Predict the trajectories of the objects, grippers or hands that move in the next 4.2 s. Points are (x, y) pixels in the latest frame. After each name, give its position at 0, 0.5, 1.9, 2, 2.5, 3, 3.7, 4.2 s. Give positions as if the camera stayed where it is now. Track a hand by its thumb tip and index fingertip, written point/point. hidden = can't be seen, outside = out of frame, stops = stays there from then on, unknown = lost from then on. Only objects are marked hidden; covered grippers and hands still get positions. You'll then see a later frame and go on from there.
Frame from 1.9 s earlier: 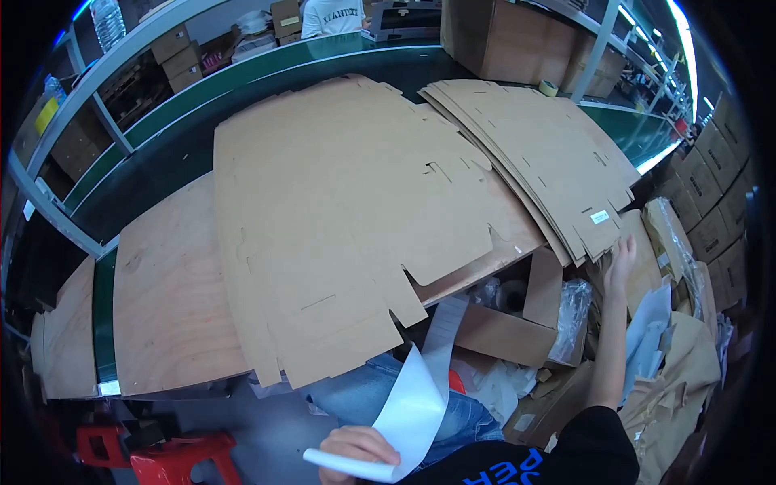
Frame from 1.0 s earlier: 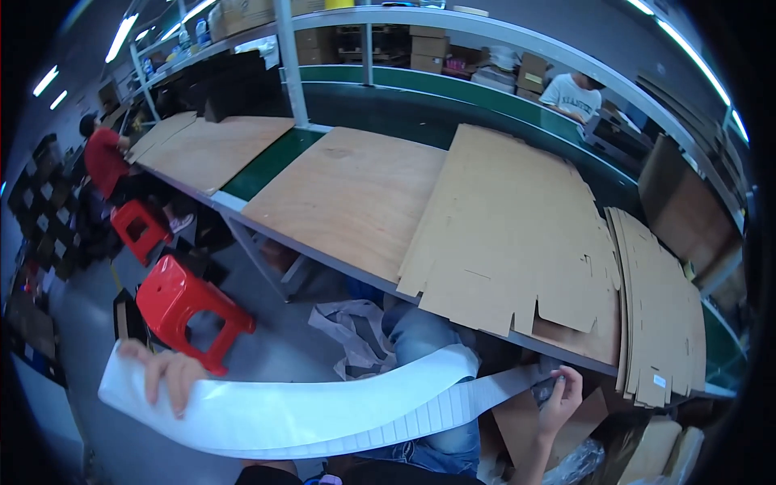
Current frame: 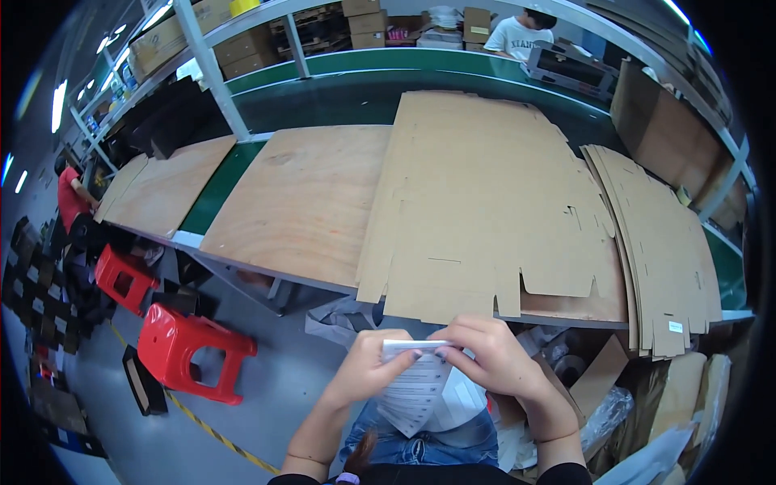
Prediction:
flat die-cut cardboard sheet: (479, 194) (479, 194) (479, 194) (479, 194) (474, 178) (469, 190) (469, 181) (469, 181)
white printed sticker: hidden (429, 355) (461, 278) (459, 279) (459, 220) (463, 247) (463, 224) (463, 224)
left hand: (413, 359)/(409, 363) (431, 377)/(429, 378) (393, 398)/(402, 383) (392, 396)/(400, 380) (397, 379)/(412, 345) (397, 382)/(409, 366) (398, 391)/(403, 376) (410, 400)/(407, 388)
right hand: (441, 360)/(436, 350) (461, 365)/(462, 359) (457, 326)/(450, 293) (459, 323)/(450, 292) (486, 253)/(462, 228) (475, 276)/(459, 252) (429, 385)/(425, 366) (459, 348)/(460, 344)

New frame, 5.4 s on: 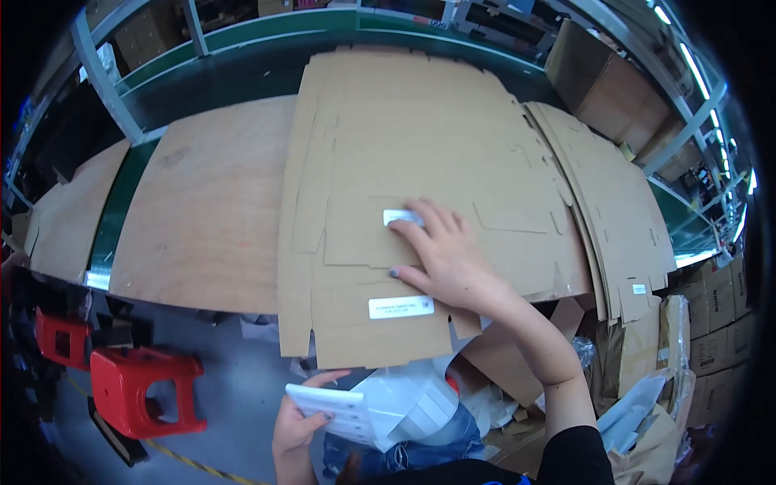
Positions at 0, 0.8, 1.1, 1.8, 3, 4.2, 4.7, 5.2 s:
white label backing strip: (370, 412) (362, 412) (364, 409) (363, 414) (356, 408) (361, 408) (364, 413) (378, 397)
flat die-cut cardboard sheet: (418, 145) (421, 146) (420, 149) (416, 152) (403, 181) (400, 173) (398, 175) (394, 125)
white printed sticker: (406, 218) (405, 214) (403, 215) (410, 218) (397, 302) (400, 300) (405, 303) (382, 195)
left hand: (335, 414)/(337, 375) (318, 413)/(319, 368) (321, 410)/(322, 364) (318, 410)/(321, 367) (323, 410)/(326, 367) (330, 416)/(337, 402) (332, 417)/(338, 396) (360, 396)/(372, 342)
right hand: (405, 255)/(404, 226) (391, 255)/(386, 218) (387, 260)/(381, 221) (388, 262)/(386, 226) (383, 345)/(363, 337) (393, 350)/(361, 348) (401, 340)/(380, 321) (401, 223)/(369, 196)

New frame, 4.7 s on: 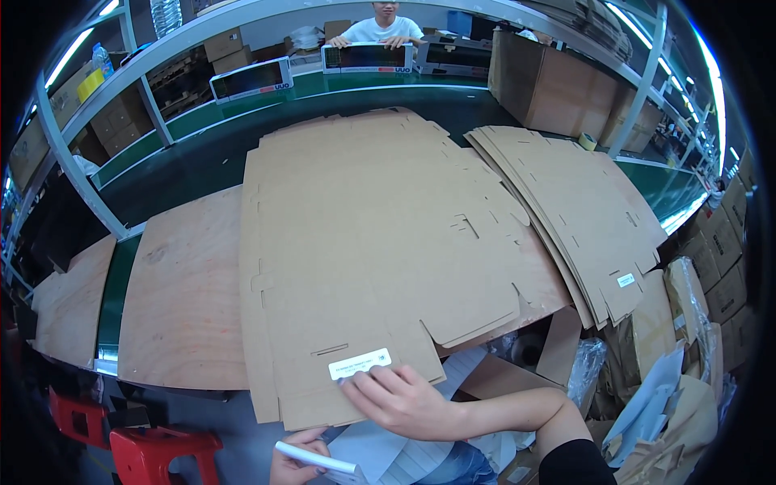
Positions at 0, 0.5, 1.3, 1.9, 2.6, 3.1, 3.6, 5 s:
white label backing strip: (352, 462) (358, 447) (362, 456) (343, 464) (369, 456) (369, 466) (372, 461) (349, 461)
flat die-cut cardboard sheet: (358, 240) (352, 189) (367, 201) (362, 212) (362, 212) (362, 212) (362, 212) (357, 241)
white printed sticker: (360, 364) (329, 270) (341, 285) (342, 286) (342, 286) (342, 286) (342, 286) (348, 358)
white printed sticker: hidden hidden hidden hidden (373, 415) (364, 357) (361, 353) hidden
left hand: (323, 468)/(326, 450) (340, 448)/(347, 400) (339, 455)/(329, 427) (324, 449)/(317, 443) (351, 460)/(344, 448) (344, 477)/(341, 469) (347, 470)/(346, 462) (314, 448)/(312, 435)
right hand: (370, 395)/(345, 382) (352, 291)/(319, 273) (341, 324)/(325, 297) (347, 441)/(327, 429) (373, 407)/(369, 405) (386, 341)/(389, 342) (389, 342)/(388, 342) (359, 390)/(345, 378)

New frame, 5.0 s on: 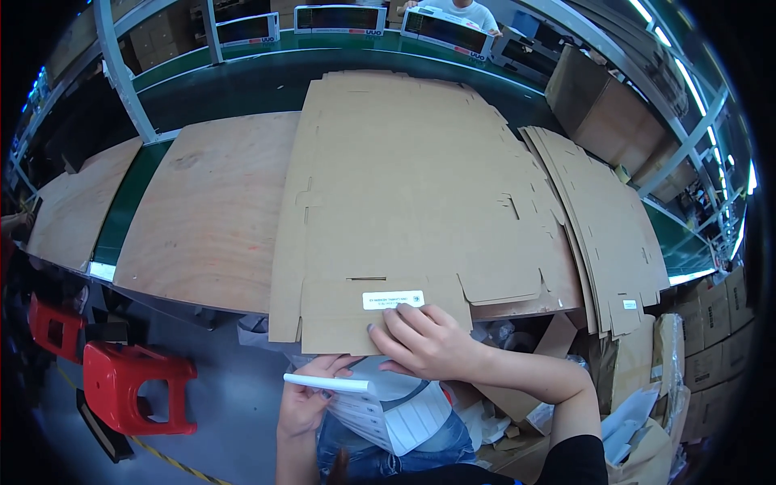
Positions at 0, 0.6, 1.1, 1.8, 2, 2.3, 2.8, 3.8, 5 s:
white label backing strip: (370, 410) (369, 394) (371, 391) (376, 401) (377, 404) (369, 408) (381, 410) (388, 409) (390, 407)
flat die-cut cardboard sheet: (406, 194) (407, 138) (417, 160) stops
white printed sticker: (393, 299) (405, 201) (406, 234) stops
left hand: (335, 390)/(336, 376) (334, 371)/(340, 353) (327, 378)/(318, 368) (345, 384)/(346, 359) (350, 399)/(353, 377) (352, 395)/(349, 378) (366, 395)/(365, 393) (380, 417)/(372, 389) (377, 406)/(375, 386)
right hand: (392, 336)/(383, 321) (420, 223)/(401, 200) (410, 267)/(393, 240) (398, 270)/(387, 241) (394, 288)/(389, 248) (386, 394)/(366, 368) (402, 382)/(398, 371) (417, 390)/(421, 381) (416, 393)/(418, 386)

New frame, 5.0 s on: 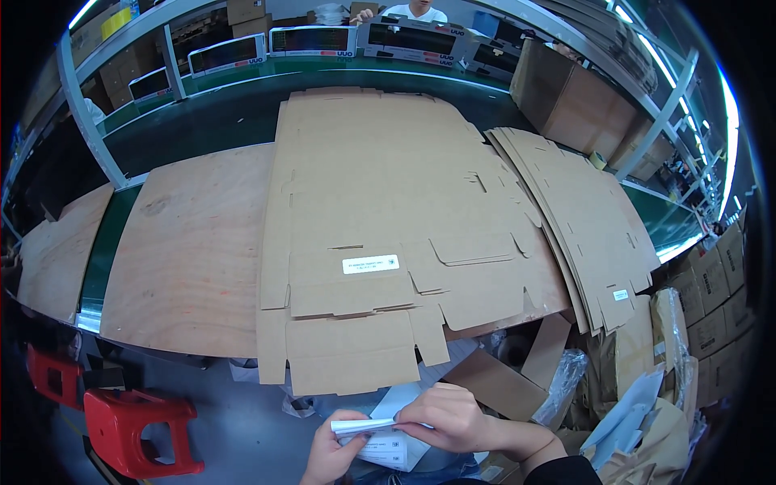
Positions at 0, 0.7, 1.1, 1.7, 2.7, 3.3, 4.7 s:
white printed sticker: hidden hidden (365, 420) (366, 421) (369, 422) (371, 421) (375, 336)
left hand: (368, 437)/(362, 418) (363, 437)/(363, 419) (362, 438)/(361, 418) (363, 439)/(361, 418) (365, 442)/(364, 422) (367, 440)/(369, 423) (363, 449)/(367, 434)
right hand: (401, 424)/(401, 418) (400, 419)/(400, 412) (398, 419)/(398, 413) (397, 417)/(397, 410) (398, 415)/(402, 408) (403, 408)/(405, 404) (407, 329)/(406, 328)

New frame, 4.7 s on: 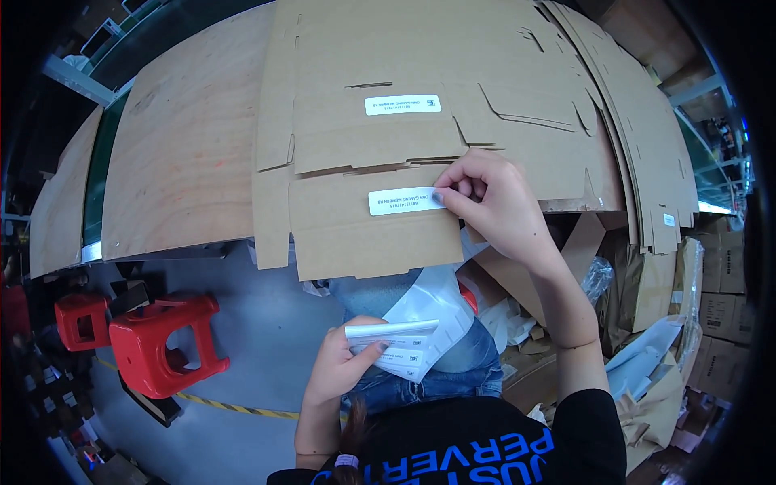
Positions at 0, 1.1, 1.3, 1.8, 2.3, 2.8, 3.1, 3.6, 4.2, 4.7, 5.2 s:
white label backing strip: (406, 342) (373, 329) (370, 340) (370, 344) (377, 333) (374, 302) (387, 314) (410, 341) (430, 338) (436, 328) (387, 344)
flat die-cut cardboard sheet: (412, 48) (410, 24) (408, 14) (395, 57) (388, 48) (394, 8) (386, 31) (396, 13) stops
white printed sticker: (403, 104) (407, 91) (412, 85) (393, 191) (411, 168) (384, 79) (390, 113) (392, 104) stops
left hand: (384, 347)/(390, 328) (351, 340)/(341, 326) (344, 347)/(336, 337) (344, 343)/(338, 333) (360, 345)/(361, 341) (354, 300)/(348, 278) (363, 322)/(364, 299) (392, 343)/(398, 332) (440, 341)/(440, 326) (436, 346)/(429, 321) (399, 358)/(392, 330)
right hand: (448, 194)/(446, 192) (417, 150)/(393, 150) (420, 146)/(403, 143) (404, 260)/(362, 281) (435, 218)/(415, 197) (403, 119)/(385, 93) (411, 162)/(393, 130) (418, 340)/(410, 304) (469, 321)/(460, 305) (479, 312)/(481, 297) (431, 340)/(432, 329)

